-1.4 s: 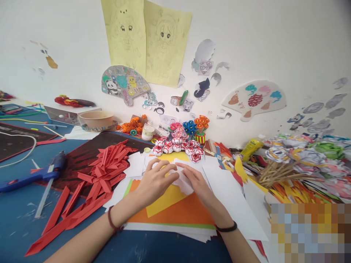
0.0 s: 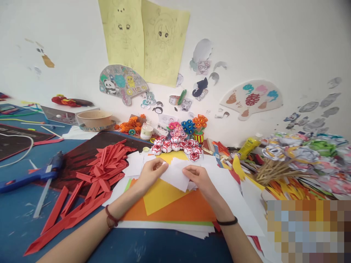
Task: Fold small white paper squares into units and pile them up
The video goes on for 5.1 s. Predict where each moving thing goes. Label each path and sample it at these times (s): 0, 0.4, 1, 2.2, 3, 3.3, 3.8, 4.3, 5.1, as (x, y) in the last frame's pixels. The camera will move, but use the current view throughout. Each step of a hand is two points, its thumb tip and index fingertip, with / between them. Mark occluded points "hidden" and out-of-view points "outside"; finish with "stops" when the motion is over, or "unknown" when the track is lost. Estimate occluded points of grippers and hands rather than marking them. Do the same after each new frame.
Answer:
small white paper square: (176, 175) (174, 186) (172, 183) hidden hidden hidden hidden hidden hidden
small white paper square: hidden hidden hidden (171, 175) (170, 166) (176, 169) (173, 188) (171, 195) (173, 193)
left hand: (169, 165)/(168, 170) (169, 166)/(165, 175) (167, 165)/(166, 173) (165, 161)/(160, 170) (174, 172)/(166, 180) (171, 168)/(165, 175) (173, 172)/(173, 173) (174, 176)/(175, 179) (173, 173)/(173, 175)
right hand: (184, 170)/(182, 173) (178, 179)/(178, 184) (175, 177)/(177, 187) (170, 182)/(171, 166) (173, 176)/(173, 164) (182, 171)/(178, 163) (178, 174)/(174, 174) (177, 177)/(173, 181) (179, 175)/(176, 178)

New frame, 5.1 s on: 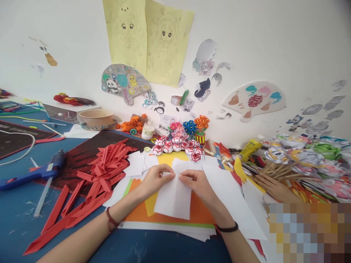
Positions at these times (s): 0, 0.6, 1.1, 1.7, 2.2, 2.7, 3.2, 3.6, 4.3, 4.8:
small white paper square: (174, 194) (177, 192) (178, 186) (179, 183) (177, 177) (178, 174) (178, 170) (180, 165) stops
left hand: (174, 174)/(175, 175) (173, 175)/(171, 176) (172, 169)/(172, 171) (170, 169)/(167, 174) (169, 165)/(168, 169) (172, 169)/(170, 173) (173, 167)/(173, 173) (175, 171)/(176, 174) (173, 170)/(172, 176) (173, 171)/(173, 175)
right hand: (181, 176)/(178, 179) (182, 177)/(181, 180) (185, 174)/(180, 167) (185, 173)/(182, 174) (183, 176)/(178, 174) (186, 172)/(184, 175) (184, 175)/(184, 179) (185, 172)/(183, 175) stops

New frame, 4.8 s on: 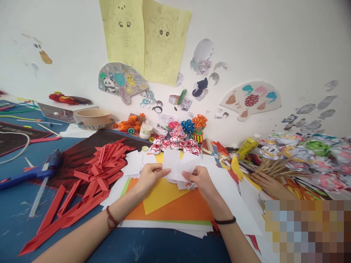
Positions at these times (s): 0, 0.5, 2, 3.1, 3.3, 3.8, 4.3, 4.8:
small white paper square: (178, 166) (161, 155) (146, 163) hidden hidden hidden hidden hidden
torn white paper half: hidden (194, 162) (180, 171) hidden hidden hidden hidden hidden
left hand: (171, 170)/(171, 174) (165, 162)/(157, 170) (142, 155)/(144, 147) (172, 170)/(172, 156) (177, 176)/(178, 164) (175, 172)/(179, 168) (164, 160)/(173, 161) (166, 164)/(163, 170)
right hand: (182, 172)/(182, 173) (188, 168)/(188, 170) (184, 170)/(185, 165) (180, 170)/(177, 161) (177, 174)/(174, 167) (183, 166)/(181, 163) (187, 165)/(187, 167) (177, 173)/(174, 176)

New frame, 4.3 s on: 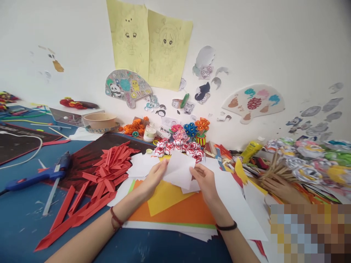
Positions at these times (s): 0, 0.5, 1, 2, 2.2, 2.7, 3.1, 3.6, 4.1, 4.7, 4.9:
small white paper square: (179, 170) (176, 174) (178, 168) (176, 178) (176, 178) (175, 179) (175, 180) (174, 181) stops
left hand: (169, 162)/(177, 163) (170, 167)/(168, 172) (173, 176)/(178, 161) (175, 170)/(176, 174) (174, 169)/(175, 174) (174, 169)/(172, 177) (176, 171)/(171, 179) (176, 171)/(166, 179) (176, 172)/(165, 179) (176, 171)/(172, 179) (176, 171)/(172, 179)
right hand: (191, 168)/(191, 170) (181, 175)/(178, 178) (179, 175)/(177, 181) (184, 174)/(179, 182) (184, 172)/(182, 178) (186, 171)/(184, 176) (185, 171)/(185, 180) (185, 171)/(183, 182) (185, 172)/(182, 183) (184, 174)/(183, 185) (183, 175)/(182, 184)

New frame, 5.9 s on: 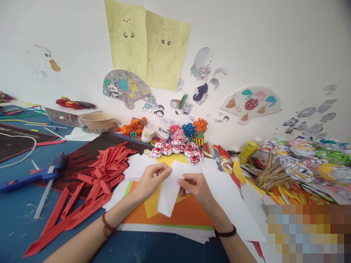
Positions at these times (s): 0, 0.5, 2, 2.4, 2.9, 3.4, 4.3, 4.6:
small white paper square: (171, 189) (175, 188) (179, 184) (180, 182) (184, 178) (180, 176) (177, 190) (184, 183)
left hand: (171, 169)/(170, 178) (174, 172)/(168, 184) (178, 180)/(166, 189) (179, 181)/(166, 190) (178, 182)/(171, 192) (174, 173)/(171, 182) (175, 182)/(175, 189) (172, 183)/(170, 189)
right hand: (179, 179)/(180, 190) (182, 178)/(182, 188) (188, 172)/(187, 180) (190, 170)/(189, 178) (193, 168)/(193, 178) (190, 168)/(188, 176) (181, 176)/(180, 181) (189, 171)/(187, 174)

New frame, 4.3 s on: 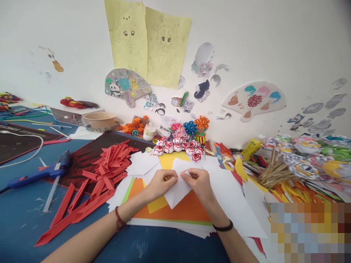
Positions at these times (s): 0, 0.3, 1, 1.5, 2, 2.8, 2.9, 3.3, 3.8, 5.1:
small white paper square: (178, 187) (184, 180) (176, 176) (175, 182) (176, 182) (171, 182) (171, 180) (162, 166) hidden hidden
small white paper square: hidden hidden hidden hidden hidden hidden hidden hidden (172, 175) (182, 167)
left hand: (176, 178)/(176, 185) (173, 180)/(171, 186) (169, 165)/(167, 171) (169, 168)/(161, 170) (173, 170)/(167, 172) (169, 166)/(164, 168) (169, 165)/(164, 167) (159, 156)/(155, 158) (168, 163)/(163, 168) (169, 165)/(168, 167)
right hand: (182, 173)/(181, 178) (189, 168)/(188, 171) (182, 173)/(180, 176) (183, 181)/(182, 187) (179, 175)/(176, 179) (181, 182)/(181, 187) (181, 182)/(181, 187) (185, 177)/(185, 183) (170, 182)/(172, 166) (187, 167)/(184, 163)

